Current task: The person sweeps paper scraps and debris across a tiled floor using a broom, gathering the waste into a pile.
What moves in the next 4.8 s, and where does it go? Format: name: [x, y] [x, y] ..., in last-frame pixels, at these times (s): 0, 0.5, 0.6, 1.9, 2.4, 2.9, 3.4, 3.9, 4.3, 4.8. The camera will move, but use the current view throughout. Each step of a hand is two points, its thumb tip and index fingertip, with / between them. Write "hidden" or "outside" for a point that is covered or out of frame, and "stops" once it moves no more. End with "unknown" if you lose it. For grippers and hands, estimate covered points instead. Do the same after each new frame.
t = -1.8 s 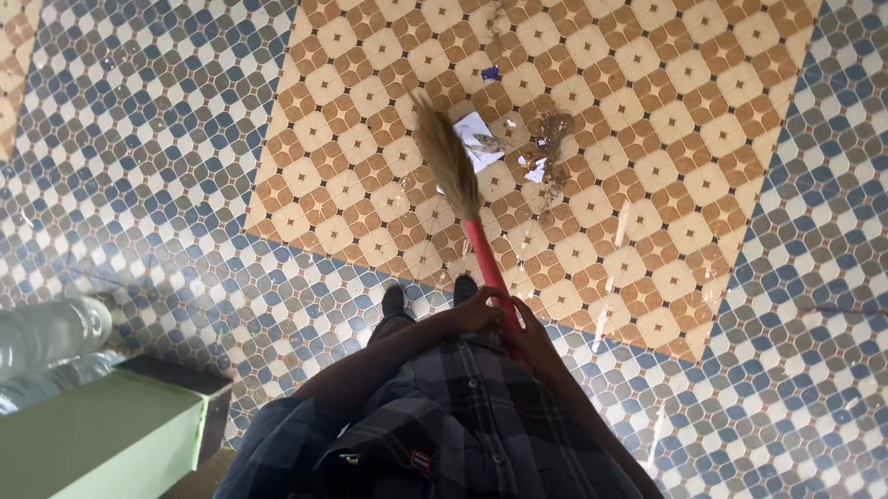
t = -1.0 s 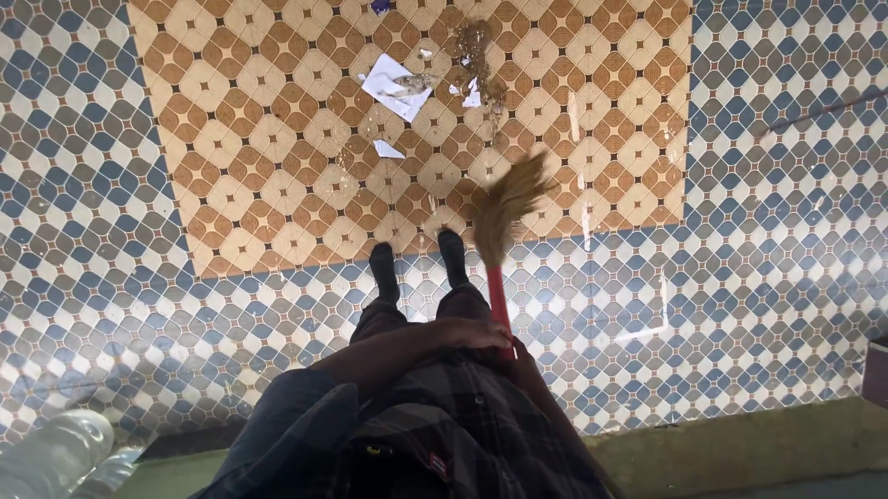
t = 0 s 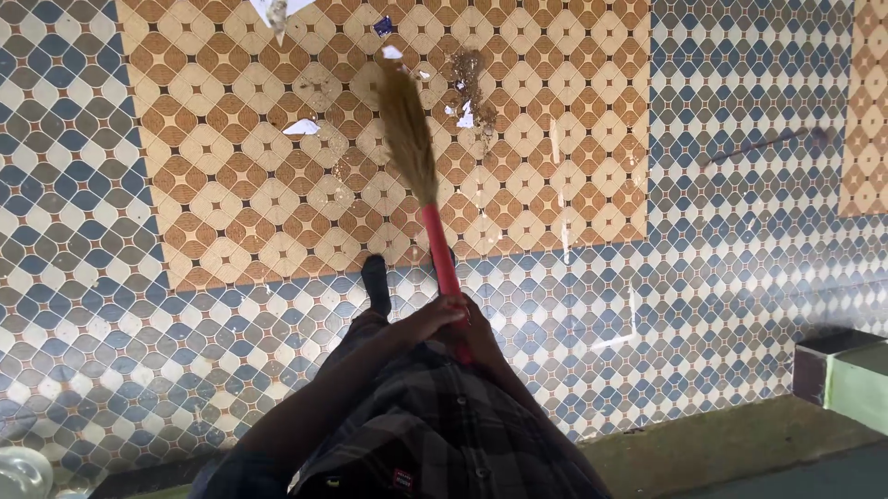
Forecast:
grass broom with pink handle: [429, 208] [505, 245] [495, 243] [527, 186] [572, 177] [566, 183] [510, 112] [572, 94] [525, 89] [556, 57]
pile of brown dirt and debris: [468, 73] [468, 73] [468, 73] [504, 60] [459, 63] [459, 63] [436, 36] [410, 54] stops
left hand: [463, 312]/[469, 303] [510, 335]/[512, 330] [508, 323]/[508, 318] [559, 265]/[555, 266] [600, 274]/[607, 273] [592, 252]/[587, 256] [556, 192]/[555, 193] [600, 183]/[603, 188] [572, 157]/[562, 152] [598, 161]/[580, 141]
right hand: [448, 328]/[457, 300] [498, 330]/[504, 313] [485, 325]/[494, 306] [540, 273]/[543, 251] [580, 282]/[589, 256] [576, 255]/[574, 243] [558, 195]/[555, 178] [584, 186]/[589, 169] [552, 152]/[547, 145] [589, 160]/[589, 139]

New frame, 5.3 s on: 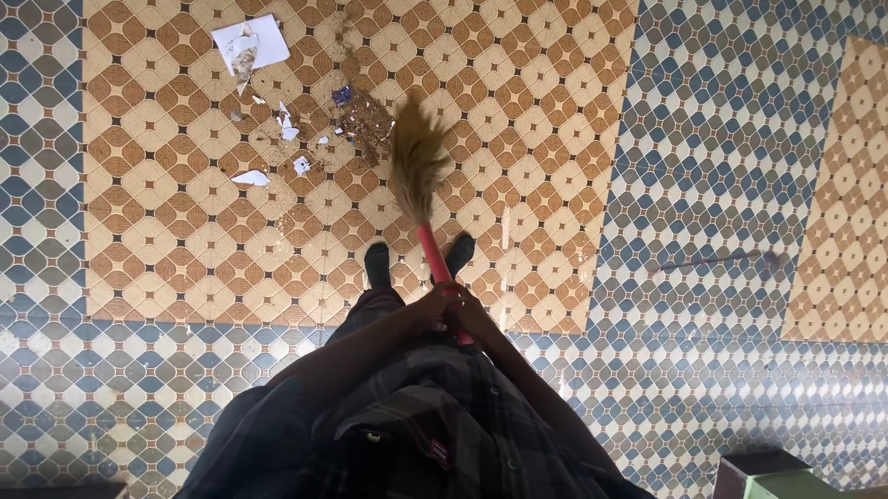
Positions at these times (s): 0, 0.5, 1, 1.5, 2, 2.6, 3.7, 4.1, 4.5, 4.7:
grass broom with pink handle: [423, 225] [445, 198] [464, 225] [475, 157] [553, 170] [520, 110] [484, 31] [559, 16] [552, 20] outside
left hand: [464, 309]/[468, 289] [480, 306]/[480, 284] [487, 286]/[491, 284] [520, 249]/[500, 239] [569, 233]/[559, 237] [569, 190]/[545, 191] [534, 118]/[508, 124] [580, 106]/[555, 111] [585, 94]/[569, 106] [576, 60]/[559, 73]
right hand: [445, 306]/[442, 285] [457, 311]/[466, 286] [463, 287]/[461, 278] [503, 264]/[509, 242] [545, 244]/[546, 232] [560, 198]/[557, 183] [537, 107]/[532, 93] [561, 102]/[565, 94] [560, 91]/[552, 91] [566, 57]/[554, 55]

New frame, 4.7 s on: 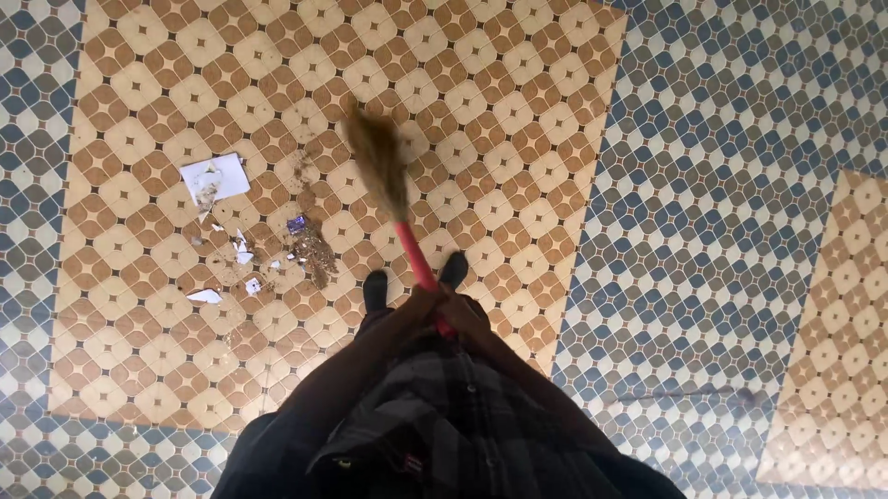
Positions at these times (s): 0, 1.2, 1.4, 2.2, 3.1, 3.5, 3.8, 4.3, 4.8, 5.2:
grass broom with pink handle: [401, 223] [475, 185] [503, 167] [438, 123] [459, 82] [439, 49] [529, 37] [509, 27] outside outside
left hand: [455, 292]/[446, 293] [530, 266]/[516, 265] [543, 263]/[529, 264] [488, 188]/[464, 195] [497, 155]/[474, 160] [501, 129]/[473, 136] [563, 121]/[532, 130] [556, 85]/[553, 98] [596, 67]/[566, 69] [593, 49]/[567, 67]
right hand: [432, 304]/[428, 292] [506, 266]/[498, 249] [519, 264]/[514, 245] [472, 201]/[464, 182] [470, 156]/[470, 139] [481, 130]/[478, 112] [542, 126]/[538, 111] [550, 94]/[533, 84] [583, 68]/[577, 54] [566, 52]/[558, 47]

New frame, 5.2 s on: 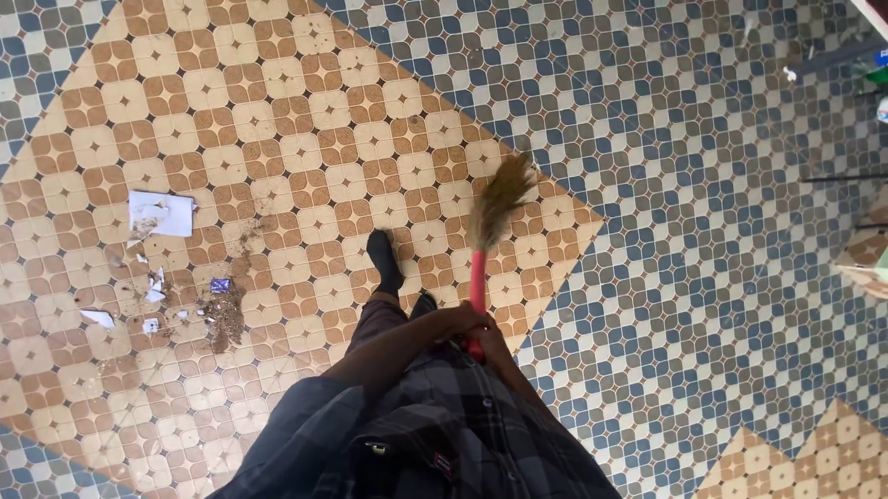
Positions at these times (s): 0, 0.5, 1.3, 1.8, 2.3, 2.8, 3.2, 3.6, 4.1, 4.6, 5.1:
grass broom with pink handle: [479, 252] [403, 186] [381, 180] [407, 122] [381, 129] [411, 51] [422, 82] [397, 50] [474, 27] [342, 16] outside
left hand: [494, 320]/[476, 311] [447, 263]/[425, 262] [426, 257]/[407, 252] [446, 222]/[431, 213] [434, 186]/[420, 192] [481, 144]/[453, 135] [477, 130]/[460, 133] [474, 116]/[437, 122] [518, 91]/[494, 100] [415, 73]/[391, 87] [457, 69]/[428, 57]
right hand: [462, 322]/[465, 304] [427, 280]/[427, 252] [404, 270]/[403, 239] [418, 227]/[436, 197] [419, 194]/[410, 176] [470, 145]/[467, 113] [466, 141]/[460, 122] [471, 117]/[459, 94] [496, 94]/[500, 73] [397, 68]/[391, 51] [428, 59]/[428, 28]

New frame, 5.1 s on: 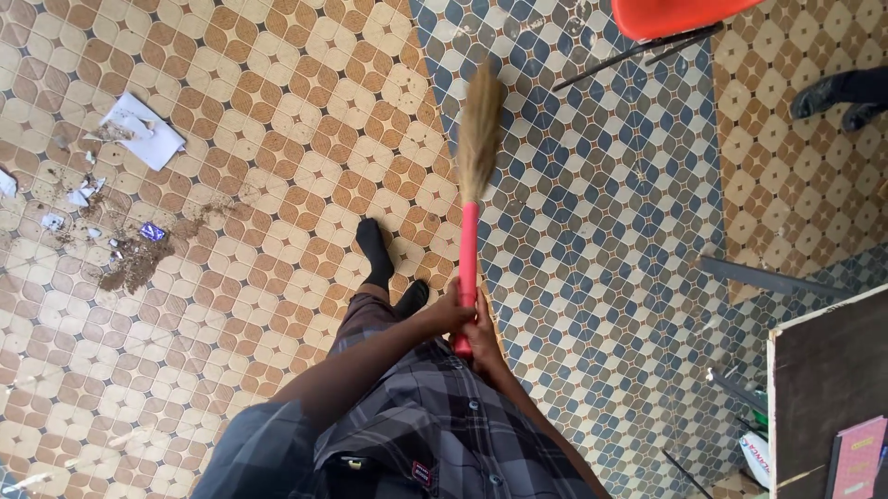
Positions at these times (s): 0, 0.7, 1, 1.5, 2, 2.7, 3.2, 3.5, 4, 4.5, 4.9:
grass broom with pink handle: [470, 205] [405, 146] [440, 170] [399, 149] [457, 137] [400, 42] [468, 84] [435, 128] [458, 141] [507, 129] [515, 45]
left hand: [478, 315]/[466, 275] [441, 243]/[415, 217] [449, 282]/[429, 249] [429, 230]/[411, 211] [471, 234]/[449, 204] [468, 123]/[435, 112] [526, 178]/[527, 149] [506, 165]/[476, 158] [556, 157]/[528, 160] [583, 92]/[587, 95] [598, 15]/[593, 20]
right hand: [457, 323]/[477, 285] [426, 262]/[438, 221] [433, 296]/[453, 254] [410, 247]/[418, 212] [450, 244]/[456, 213] [472, 131]/[457, 101] [525, 165]/[510, 136] [503, 184]/[481, 164] [602, 198]/[556, 155] [640, 91]/[587, 94] [622, 18]/[580, 17]

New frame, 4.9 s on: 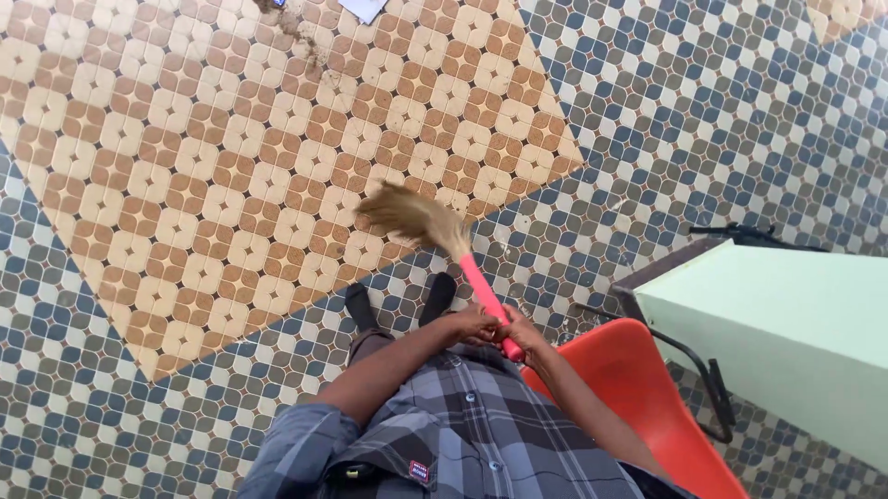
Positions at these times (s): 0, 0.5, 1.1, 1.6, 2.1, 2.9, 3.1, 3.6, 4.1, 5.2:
grass broom with pink handle: [465, 258] [480, 203] [422, 220] [468, 140] [383, 173] [398, 96] [397, 114] [498, 57] [505, 66] [392, 70]
left hand: [500, 322]/[499, 322] [491, 279]/[483, 267] [471, 260]/[472, 263] [492, 231]/[484, 221] [443, 220]/[449, 225] [462, 165]/[465, 167] [459, 158]/[465, 169] [528, 118]/[531, 128] [549, 118]/[549, 130] [465, 96]/[470, 107]
right hand: [496, 336]/[495, 306] [505, 313]/[511, 265] [461, 293]/[459, 265] [482, 247]/[496, 207] [438, 241]/[432, 216] [463, 186]/[457, 149] [458, 176]/[448, 151] [520, 126]/[517, 105] [547, 128]/[540, 110] [468, 108]/[447, 92]

